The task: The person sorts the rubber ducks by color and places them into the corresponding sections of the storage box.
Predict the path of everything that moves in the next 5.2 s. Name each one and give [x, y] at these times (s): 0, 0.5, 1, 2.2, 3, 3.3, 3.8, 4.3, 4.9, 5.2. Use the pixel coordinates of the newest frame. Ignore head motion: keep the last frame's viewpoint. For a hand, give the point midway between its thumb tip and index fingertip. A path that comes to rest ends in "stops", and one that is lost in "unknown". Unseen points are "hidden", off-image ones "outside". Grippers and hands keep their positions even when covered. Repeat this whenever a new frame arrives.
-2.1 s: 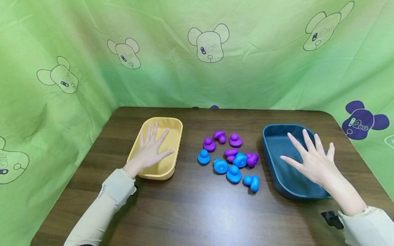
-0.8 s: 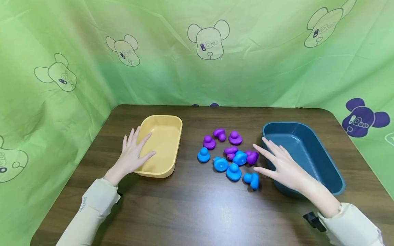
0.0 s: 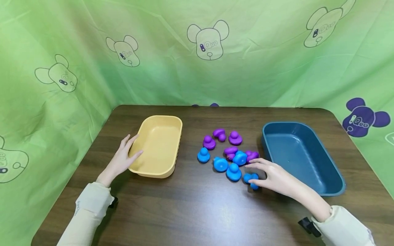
blue rubber duck: [251, 180] [251, 180] [251, 180] [250, 175] [236, 164] [229, 162] [214, 160] [199, 158] [184, 158] [178, 158]
right hand: [258, 174] [259, 180] [259, 183] [260, 180] [246, 170] [239, 168] [224, 164] [210, 163] [195, 163] [189, 163]

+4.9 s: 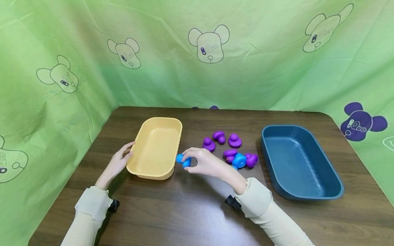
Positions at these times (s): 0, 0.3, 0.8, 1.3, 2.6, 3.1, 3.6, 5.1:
blue rubber duck: [183, 160] [178, 160] [168, 160] [165, 166] [144, 165] stops
right hand: [194, 165] [189, 165] [178, 164] [176, 165] [207, 165] [219, 164] [231, 167] [239, 170]

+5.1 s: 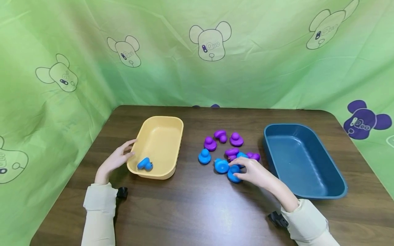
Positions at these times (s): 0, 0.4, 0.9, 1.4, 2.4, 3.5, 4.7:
blue rubber duck: [234, 174] [235, 174] [234, 174] [234, 175] [233, 170] [218, 163] [190, 161]
right hand: [241, 170] [242, 170] [243, 170] [243, 170] [242, 166] [227, 159] [199, 158]

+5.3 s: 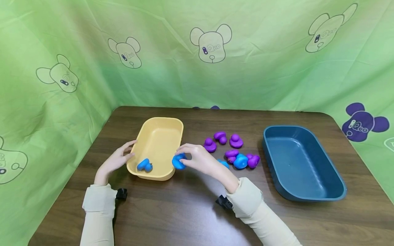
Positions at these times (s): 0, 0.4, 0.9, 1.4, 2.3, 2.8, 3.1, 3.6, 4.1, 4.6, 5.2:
blue rubber duck: [179, 161] [171, 161] [164, 163] [164, 165] [168, 156] stops
right hand: [188, 157] [180, 158] [173, 160] [172, 162] [175, 163] [183, 164] [191, 164] [204, 163] [216, 163] [223, 164] [229, 165]

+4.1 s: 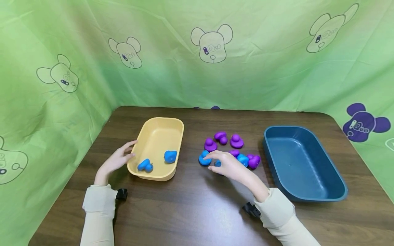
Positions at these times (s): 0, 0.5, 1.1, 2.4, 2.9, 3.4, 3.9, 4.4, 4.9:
blue rubber duck: [219, 164] [219, 164] [222, 167] [222, 168] [222, 168] [220, 165] [214, 162] [208, 160] [200, 157]
right hand: [216, 164] [224, 165] [229, 165] [233, 165] [233, 165] [231, 162] [226, 159] [220, 157] [211, 154]

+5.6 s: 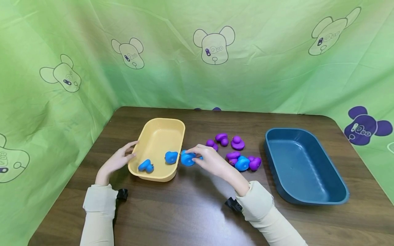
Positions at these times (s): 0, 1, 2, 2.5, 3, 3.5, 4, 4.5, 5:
blue rubber duck: [188, 159] [171, 163] [164, 167] [159, 165] [157, 156] stops
right hand: [199, 156] [183, 161] [175, 165] [177, 166] [185, 164] [194, 162] [201, 159] [208, 157] [212, 155]

